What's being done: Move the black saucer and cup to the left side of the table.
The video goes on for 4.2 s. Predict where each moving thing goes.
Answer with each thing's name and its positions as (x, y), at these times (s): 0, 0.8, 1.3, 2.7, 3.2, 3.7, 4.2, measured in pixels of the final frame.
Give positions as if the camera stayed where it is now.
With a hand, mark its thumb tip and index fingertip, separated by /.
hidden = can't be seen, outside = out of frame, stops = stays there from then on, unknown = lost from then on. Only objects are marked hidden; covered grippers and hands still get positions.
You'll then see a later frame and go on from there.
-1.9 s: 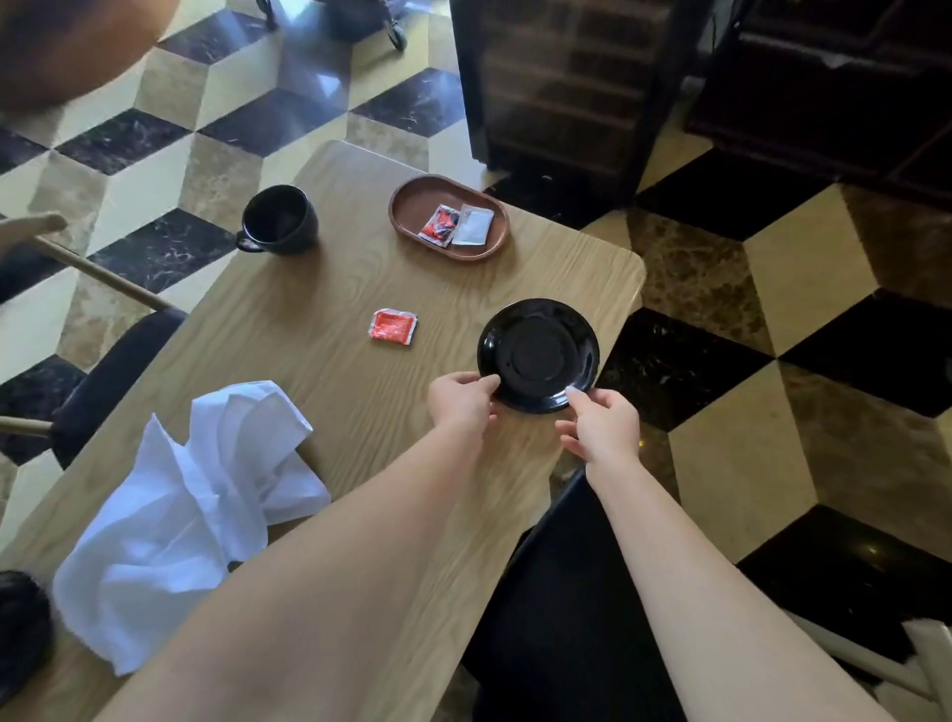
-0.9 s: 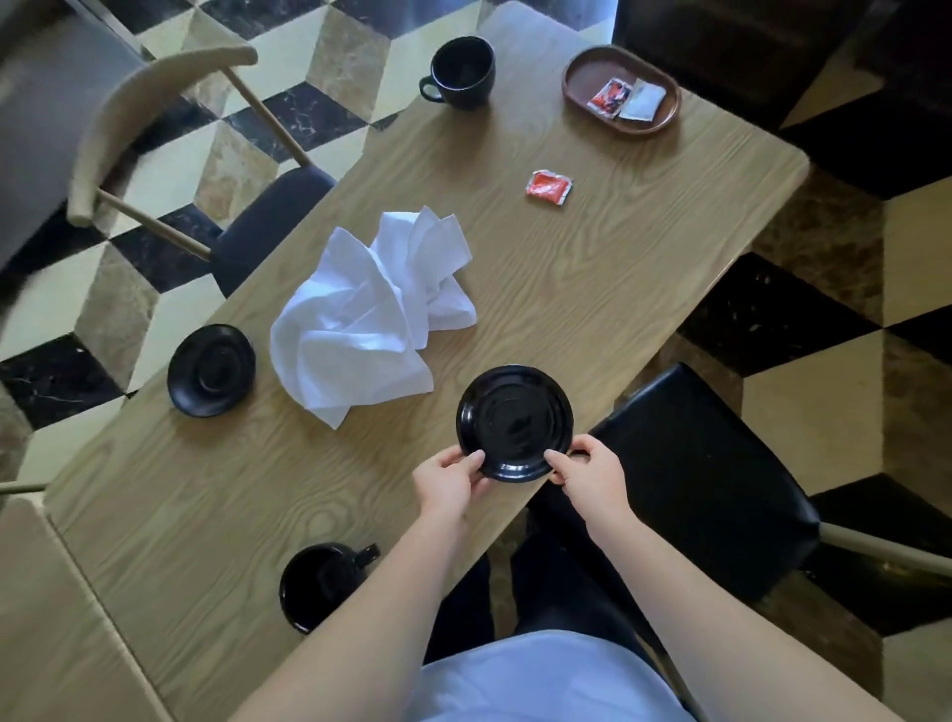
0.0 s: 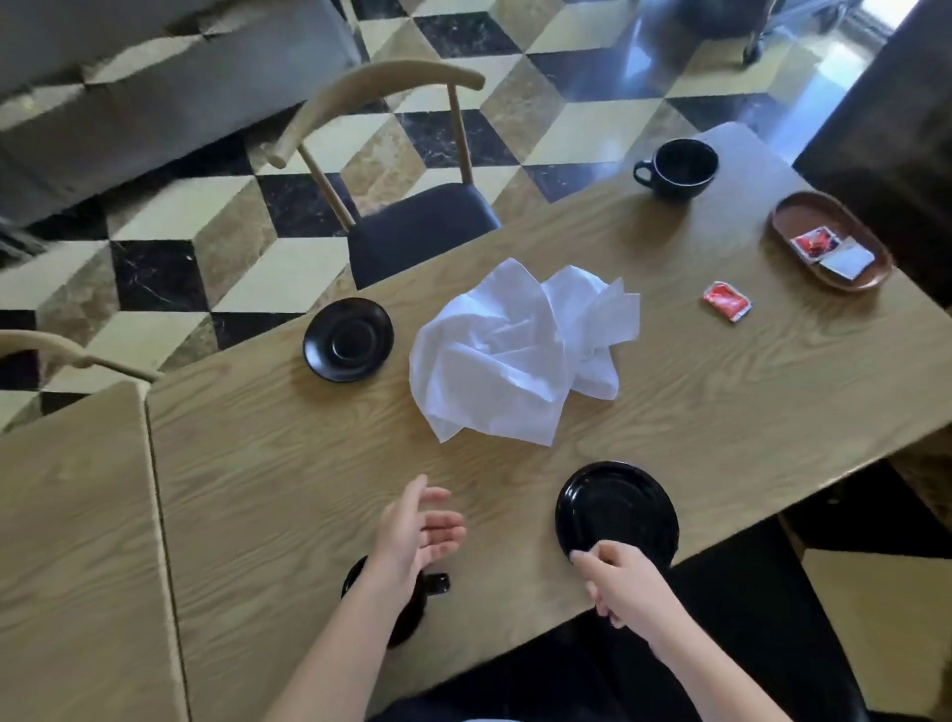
matte black saucer: (348, 339) (353, 340) (425, 263) (473, 262) stops
black cup: (390, 601) (390, 601) (390, 601) (390, 601) (386, 596) (442, 572) (621, 548)
left hand: (424, 484)/(447, 500) (321, 364)/(311, 357) (393, 285)/(389, 274) (406, 395)/(405, 386) (356, 593)/(341, 562) (416, 599)/(415, 585) (587, 566)/(586, 555)
right hand: (576, 555)/(591, 581) (394, 328)/(400, 334) (474, 253)/(473, 263) (479, 376)/(470, 369) (444, 599)/(436, 578) (468, 567)/(475, 554) (656, 542)/(653, 519)

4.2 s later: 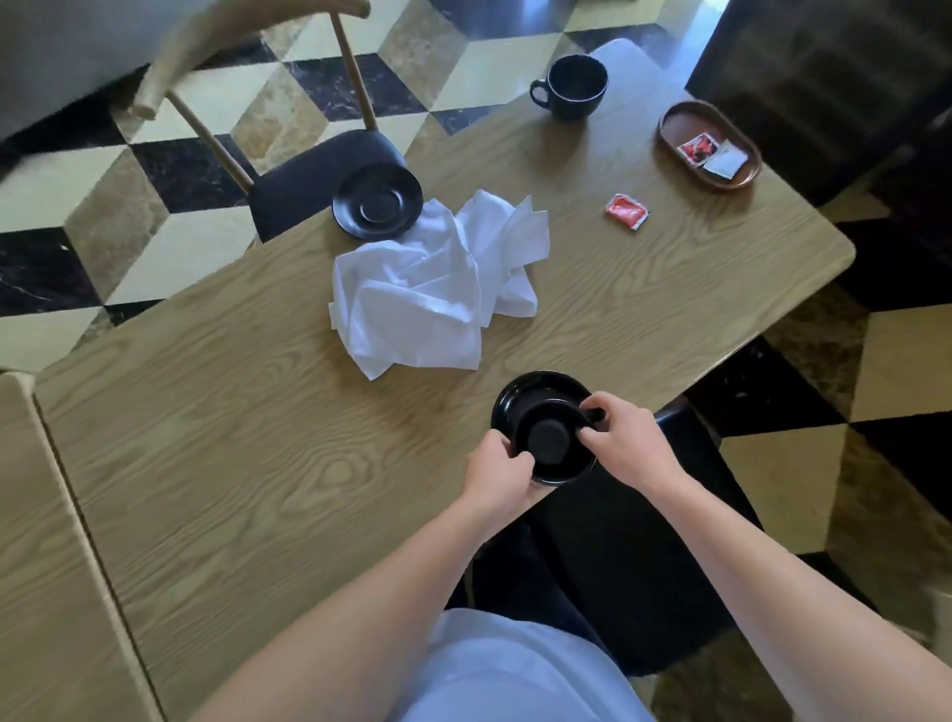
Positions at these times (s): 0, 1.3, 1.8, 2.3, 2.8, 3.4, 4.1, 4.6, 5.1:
black cup: (574, 86) (574, 86) (574, 86) (574, 86) (567, 84) (412, 138) (372, 183) stops
left hand: (521, 462)/(521, 453) (528, 444)/(520, 431) (511, 218)/(512, 226) (524, 117)/(525, 86) (535, 106)/(542, 84) (391, 151)/(381, 150) (360, 201)/(346, 195) (353, 201)/(338, 206) (349, 195)/(328, 204)
right hand: (580, 430)/(576, 411) (579, 411)/(567, 394) (566, 275)/(594, 305) (587, 95)/(603, 109) (587, 93)/(588, 92) (440, 136)/(429, 129) (401, 175)/(385, 169) (396, 181)/(379, 173) (392, 181)/(394, 195)

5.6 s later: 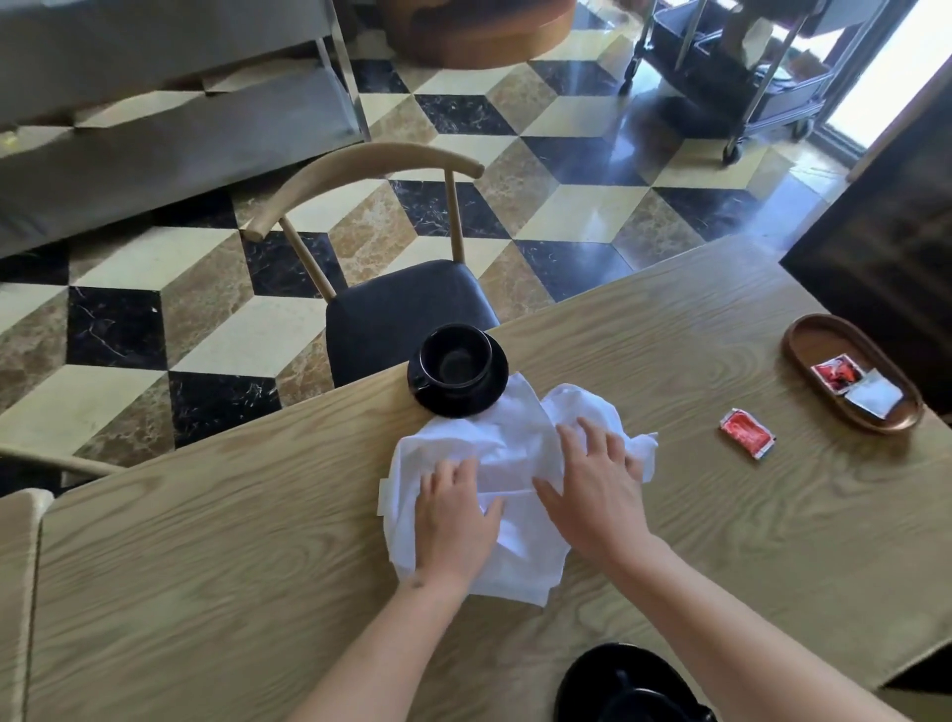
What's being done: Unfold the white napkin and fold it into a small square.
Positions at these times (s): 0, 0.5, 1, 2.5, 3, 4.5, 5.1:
white cloth napkin: (483, 499) (471, 504) (481, 517) outside outside outside outside
left hand: (502, 494)/(479, 459) (554, 449)/(526, 486) (502, 487)/(508, 496) outside outside outside outside
right hand: (540, 479)/(563, 435) (536, 486)/(534, 522) (506, 541)/(529, 534) outside outside (139, 509)/(128, 538) outside

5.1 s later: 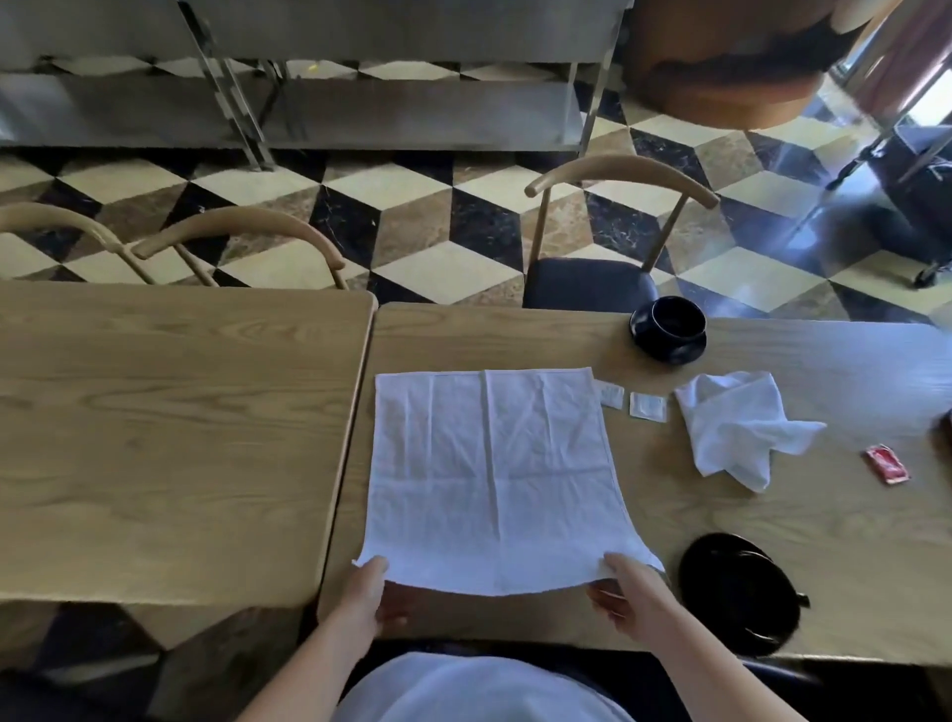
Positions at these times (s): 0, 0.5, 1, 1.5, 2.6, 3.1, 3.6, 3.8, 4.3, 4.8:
white cloth napkin: (497, 479) (491, 435) (491, 414) (491, 412) (467, 462) (464, 460) (463, 367) (465, 269) (473, 388) (470, 480)
left hand: (390, 567)/(389, 575) (374, 459)/(368, 466) (388, 381)/(399, 380) (386, 361)/(393, 393) (434, 444)/(422, 451) (461, 560)/(465, 560) (433, 327)/(432, 328) (428, 213)/(434, 214) (423, 431)/(420, 435) (410, 565)/(428, 539)
right hand: (602, 565)/(600, 575) (607, 454)/(601, 462) (579, 381)/(574, 380) (575, 370)/(581, 388) (455, 574)/(458, 584) (537, 522)/(550, 517) (518, 343)/(522, 348) (527, 225)/(529, 229) (527, 436)/(530, 439) (538, 574)/(541, 550)

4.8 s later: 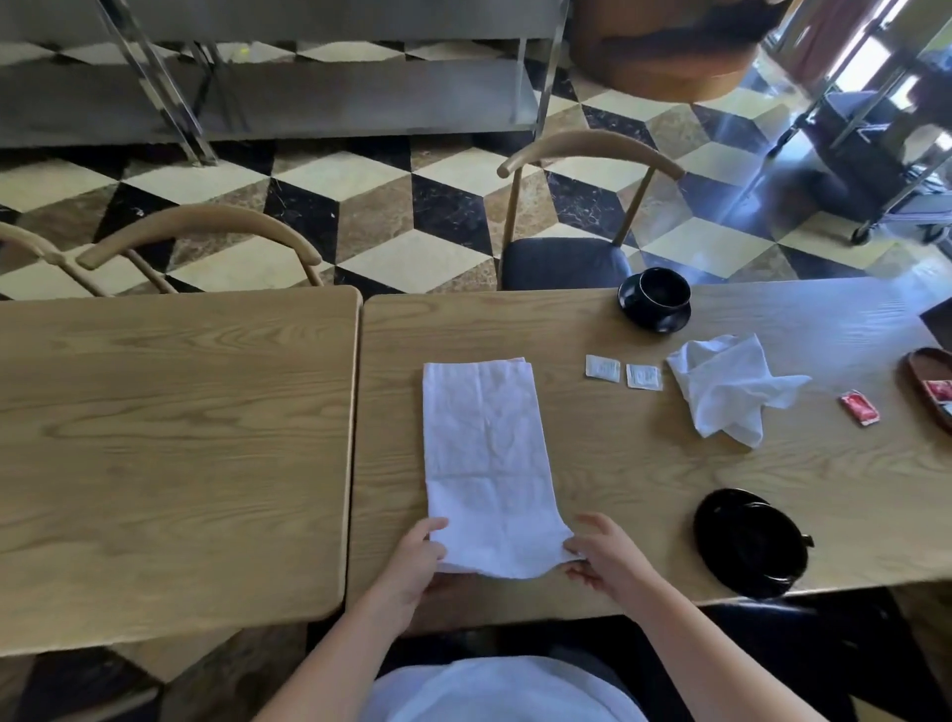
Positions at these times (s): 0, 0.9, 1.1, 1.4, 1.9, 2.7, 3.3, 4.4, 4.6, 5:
white cloth napkin: (489, 467) (484, 411) (483, 414) (483, 413) (485, 412) (493, 469) (492, 438) stops
left hand: (441, 559)/(453, 531) (436, 375)/(432, 380) (431, 380)/(426, 384) (428, 375)/(418, 380) (437, 451)/(430, 465) (440, 524)/(444, 539) (436, 436)/(449, 443) (477, 469)/(479, 436) (485, 473)/(477, 436) (510, 504)/(516, 498)
right hand: (569, 550)/(567, 527) (528, 379)/(529, 388) (525, 374)/(529, 382) (521, 367)/(531, 364) (538, 415)/(555, 417) (556, 508)/(564, 510) (555, 432)/(553, 435) (492, 440)/(481, 413) (484, 458)/(481, 414) (515, 427)/(517, 414)

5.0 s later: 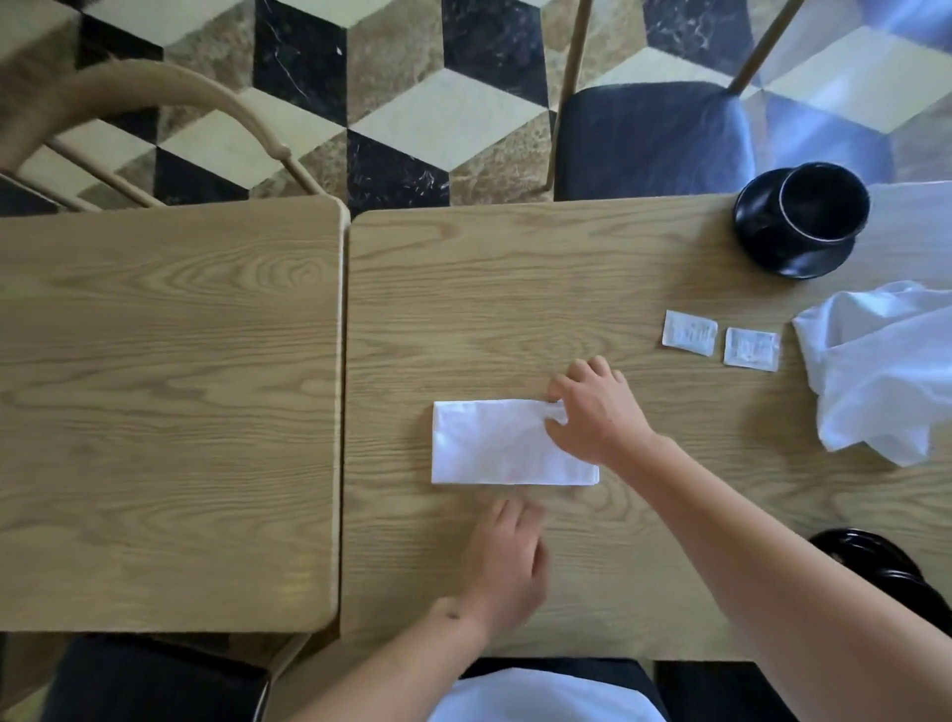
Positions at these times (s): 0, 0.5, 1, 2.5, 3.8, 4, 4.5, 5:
white cloth napkin: (513, 442) (505, 487) (497, 429) (488, 502) (505, 456) (504, 465) (496, 472) (494, 486)
left hand: (534, 543)/(544, 528) (537, 516)/(551, 531) (469, 430)/(469, 426) (476, 521)/(484, 489) (476, 474)/(473, 483) (472, 475)/(476, 478) (477, 464)/(472, 477) (468, 479)/(467, 507)
right hand: (550, 421)/(555, 399) (552, 496)/(557, 510) (543, 424)/(536, 432) (493, 546)/(484, 505) (533, 475)/(523, 473) (534, 472)/(522, 469) (524, 469)/(536, 490) (522, 470)/(526, 488)

